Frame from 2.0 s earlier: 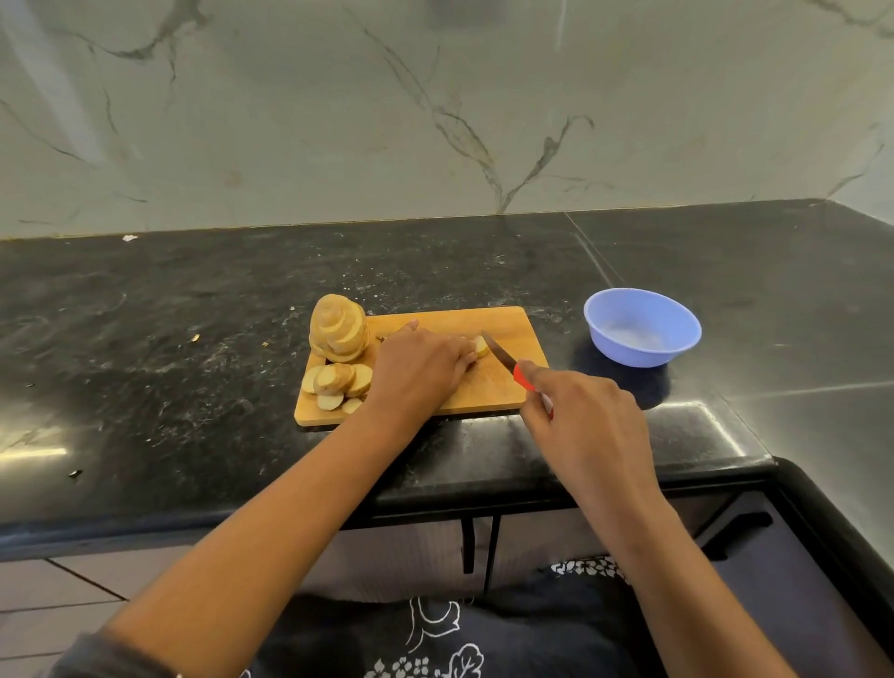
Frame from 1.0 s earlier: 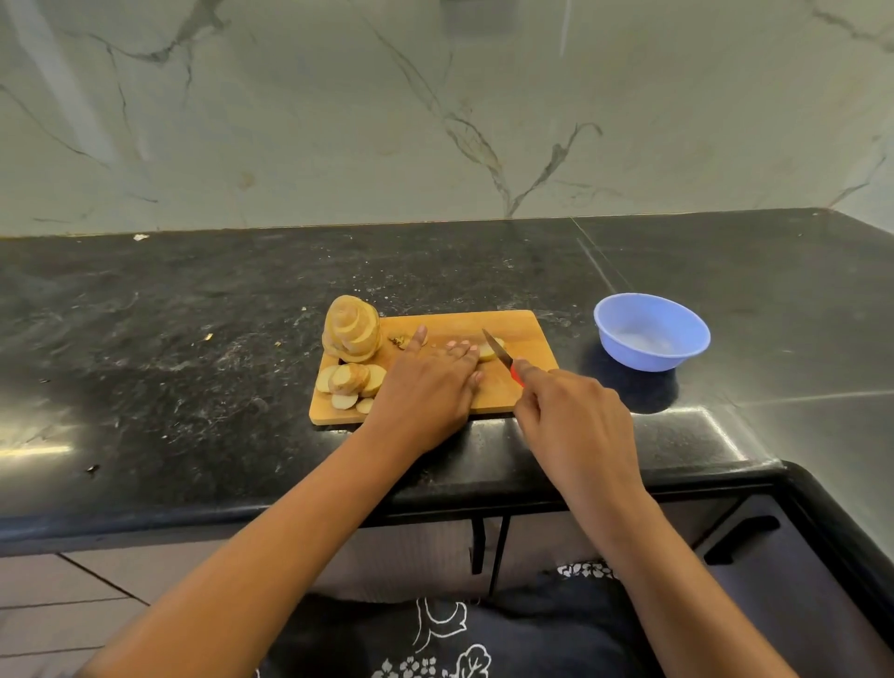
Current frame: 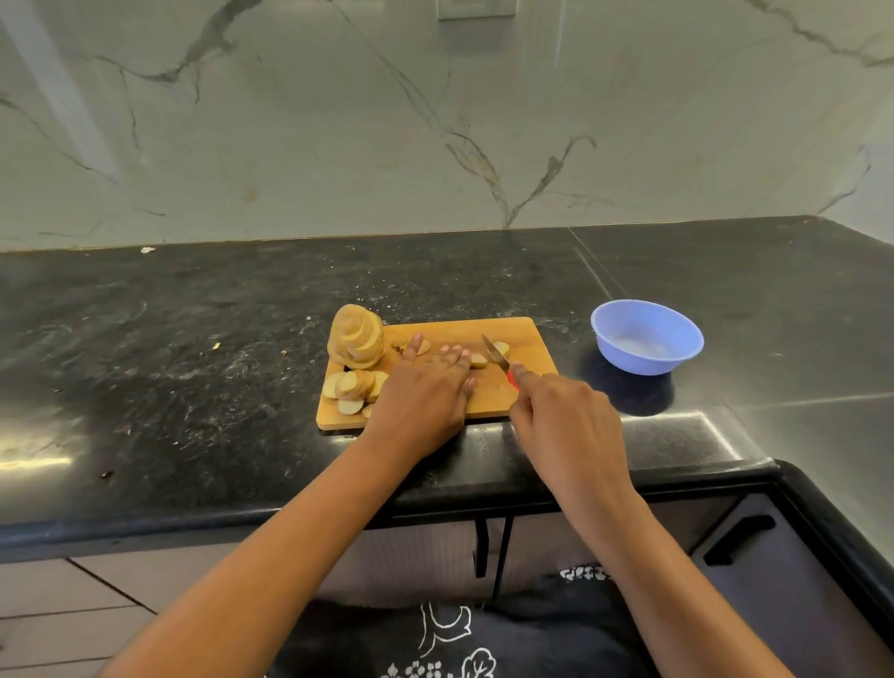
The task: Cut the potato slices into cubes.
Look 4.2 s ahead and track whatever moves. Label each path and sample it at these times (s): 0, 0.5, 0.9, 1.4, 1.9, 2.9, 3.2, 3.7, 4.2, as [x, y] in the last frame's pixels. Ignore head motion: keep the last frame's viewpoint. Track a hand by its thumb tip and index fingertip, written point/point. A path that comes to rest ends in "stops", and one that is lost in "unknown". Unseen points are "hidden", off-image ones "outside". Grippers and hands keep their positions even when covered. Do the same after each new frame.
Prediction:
red-handled knife: [503, 363] [478, 364] [496, 373] [469, 367] [500, 372] [515, 349] [543, 345] [556, 378] [540, 341]
bunch of cut potato pieces: [485, 356] [491, 354] [485, 356] [486, 354] [491, 354] [507, 338] [511, 340] [515, 341] [509, 330]
left hand: [474, 372]/[472, 336] [473, 371]/[473, 337] [467, 369]/[463, 336] [467, 367]/[463, 336] [481, 368]/[471, 335] [473, 375]/[468, 350] [502, 368]/[480, 335] [497, 351]/[492, 312] [496, 360]/[496, 328]
right hand: [524, 375]/[513, 333] [491, 382]/[484, 335] [512, 400]/[504, 362] [480, 384]/[471, 344] [551, 433]/[527, 379] [549, 389]/[531, 351] [582, 385]/[565, 346] [609, 415]/[578, 375] [586, 375]/[563, 340]

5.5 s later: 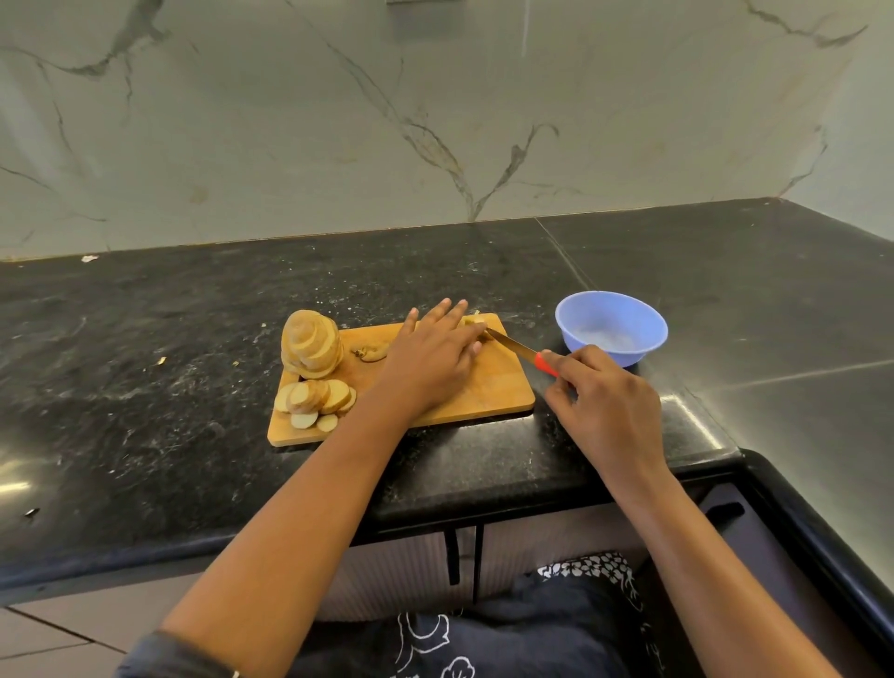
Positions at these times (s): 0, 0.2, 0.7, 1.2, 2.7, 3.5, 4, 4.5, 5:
red-handled knife: [528, 354] [533, 349] [540, 350] [540, 350] [539, 358] [543, 355] [536, 357] [531, 350] [447, 378]
potato slice: [370, 352] [370, 352] [370, 352] [370, 352] [370, 352] [370, 352] [377, 347] [384, 342] [362, 302]
left hand: [477, 339]/[485, 316] [475, 336]/[483, 318] [462, 332]/[458, 302] [467, 323]/[479, 298] [447, 333]/[450, 292] [465, 337]/[465, 320] [399, 338]/[409, 336] [385, 325]/[371, 338] [351, 278]/[350, 290]
right hand: [558, 383]/[546, 355] [562, 380]/[550, 349] [567, 379]/[556, 352] [564, 377]/[555, 351] [563, 387]/[553, 360] [567, 384]/[557, 358] [560, 383]/[552, 356] [561, 375]/[550, 350] [483, 399]/[464, 375]

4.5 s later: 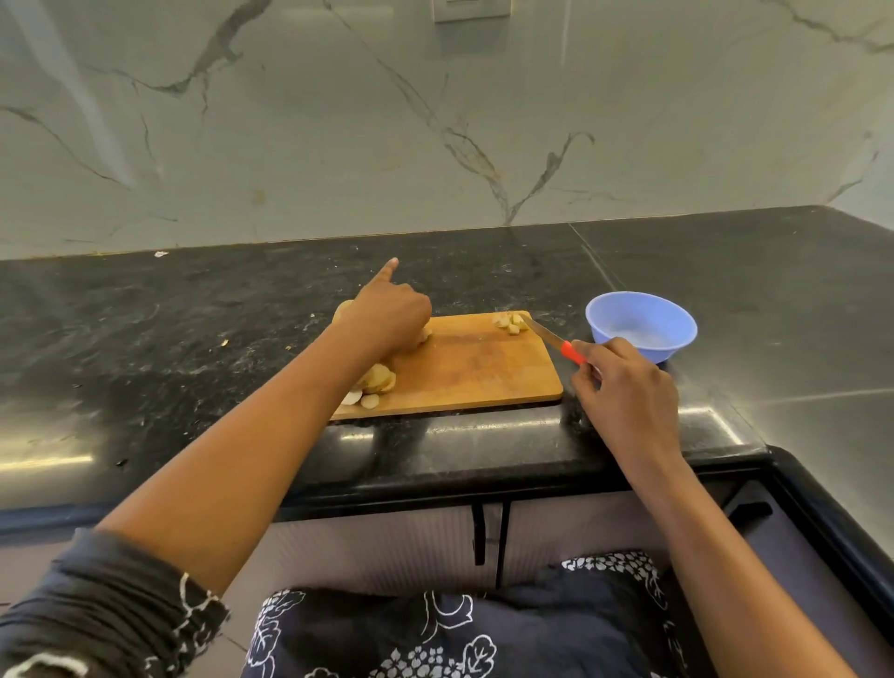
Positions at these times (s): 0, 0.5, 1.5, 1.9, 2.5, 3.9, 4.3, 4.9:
red-handled knife: [560, 344] [480, 366] [526, 349] [513, 352] [480, 348] [473, 351] [482, 374] [480, 360]
potato slice: [422, 333] [403, 295] [477, 351] [473, 346] [469, 347] stops
left hand: [423, 317]/[410, 329] [395, 272]/[393, 284] [475, 362]/[482, 344] [481, 358]/[479, 339] [469, 365]/[475, 340] [464, 366]/[469, 340] stops
right hand: [588, 368]/[579, 344] [513, 387]/[496, 364] [550, 375]/[541, 348] [537, 377]/[527, 352] [496, 349]/[488, 343] [490, 360]/[484, 360] [500, 393]/[491, 380] [495, 376]/[482, 348]

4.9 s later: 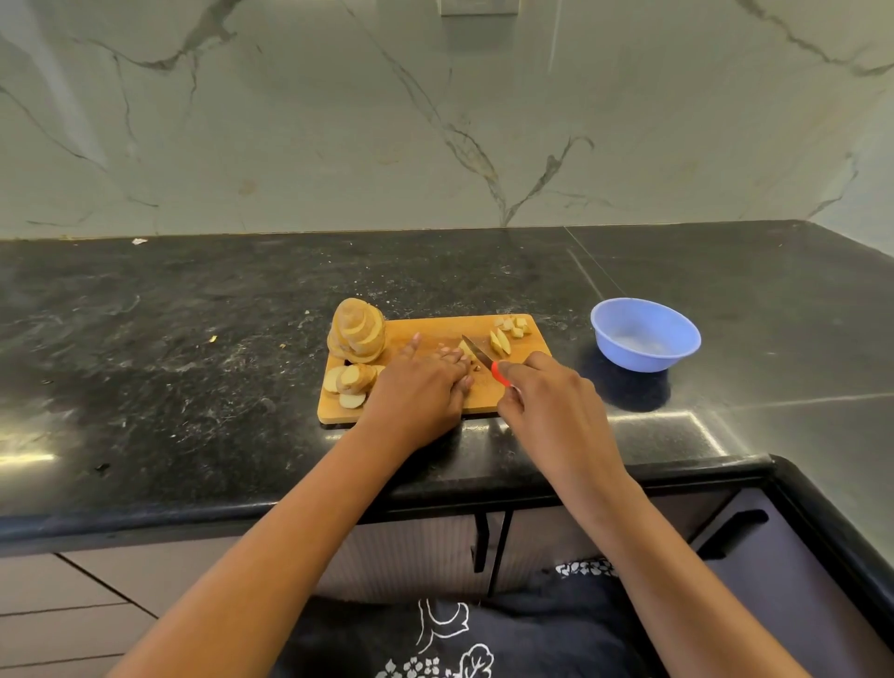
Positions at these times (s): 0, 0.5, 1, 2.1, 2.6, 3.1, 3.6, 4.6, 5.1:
red-handled knife: [490, 365] [470, 353] [504, 379] [501, 381] [534, 403] [535, 349] [536, 331] [548, 333] [554, 333]
potato slice: [469, 351] [466, 353] [469, 350] [474, 351] [485, 348] [485, 348] [485, 348] [492, 346] [495, 347]
left hand: [470, 371]/[473, 344] [469, 372]/[473, 342] [472, 370]/[474, 345] [471, 369]/[470, 340] [476, 381]/[477, 364] [491, 405]/[481, 398] [446, 274]/[458, 260] [477, 343]/[476, 327] [484, 349]/[513, 336]
right hand: [507, 381]/[491, 353] [485, 369]/[480, 366] [523, 382]/[502, 362] [522, 394]/[507, 383] [558, 415]/[531, 388] [557, 365]/[541, 336] [558, 349]/[548, 320] [558, 343]/[559, 325] [565, 341]/[568, 324]

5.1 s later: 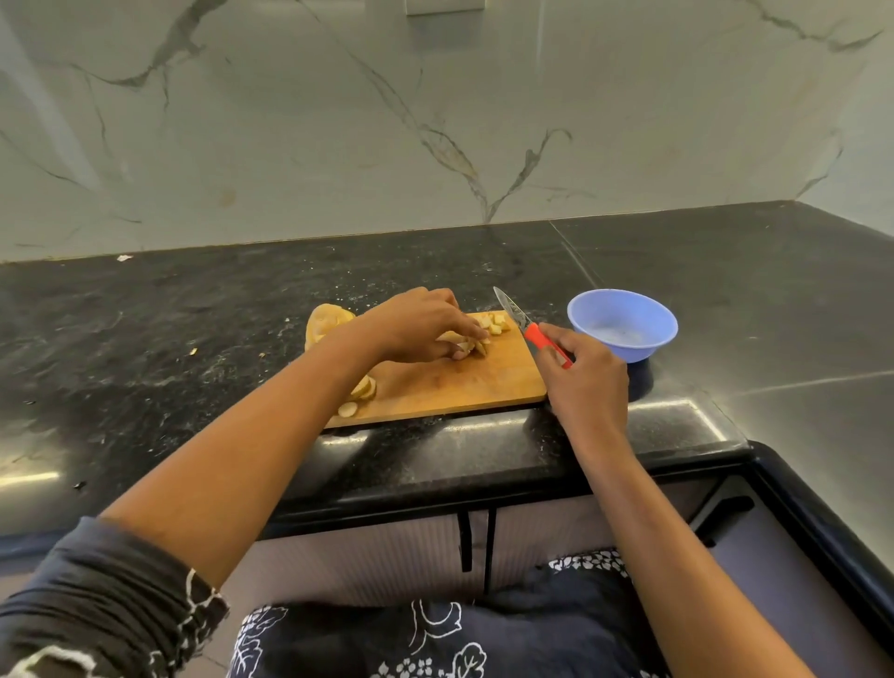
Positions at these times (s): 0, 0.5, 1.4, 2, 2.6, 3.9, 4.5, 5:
red-handled knife: [528, 328] [512, 334] [490, 364] [490, 358] [461, 352] [451, 351] [472, 353] [458, 362]
potato slice: [471, 345] [459, 351] [456, 351] [456, 349] [457, 349] [454, 349] [442, 350] [466, 345]
left hand: [461, 347]/[491, 333] [461, 349]/[453, 342] [447, 345]/[448, 328] [454, 340]/[446, 338] [456, 339]/[453, 330] [447, 349]/[442, 348] [448, 356]/[449, 340] [451, 376]/[444, 343]
right hand: [538, 336]/[542, 319] [532, 351]/[522, 323] [503, 384]/[498, 354] [509, 388]/[499, 355] [479, 408]/[476, 376] [478, 427]/[472, 392] [493, 392]/[486, 358] [474, 399]/[469, 368]

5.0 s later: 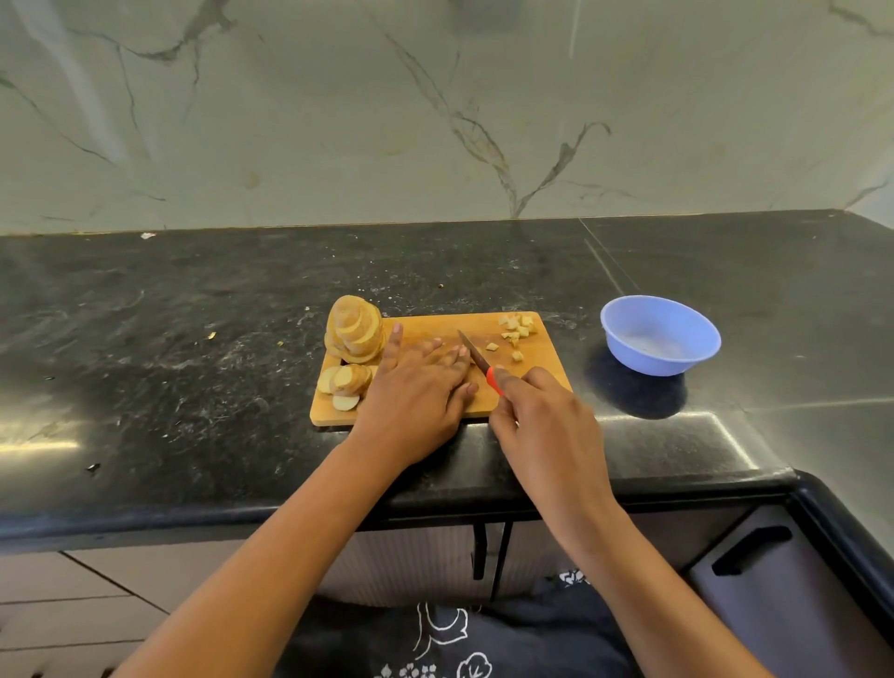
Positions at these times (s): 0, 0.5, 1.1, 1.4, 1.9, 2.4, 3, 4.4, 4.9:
red-handled knife: [483, 365] [465, 353] [515, 353] [546, 352] [535, 357] [516, 378] [511, 371] [545, 359] [538, 354]
potato slice: [492, 347] [476, 350] [508, 339] [515, 341] [518, 338] [516, 340] [516, 340] [516, 338] [516, 332]
left hand: [476, 380]/[469, 343] [471, 384]/[467, 340] [483, 374]/[474, 336] [502, 356]/[493, 308] [466, 358]/[460, 309] [453, 362]/[454, 321] [452, 364]/[433, 295] [518, 367]/[521, 322] [513, 375]/[478, 329]
right hand: [499, 405]/[495, 372] [482, 377]/[477, 345] [541, 410]/[533, 372] [567, 384]/[556, 349] [560, 390]/[542, 359] [545, 409]/[529, 380] [537, 404]/[524, 374] [575, 399]/[560, 366] [568, 379]/[550, 354]

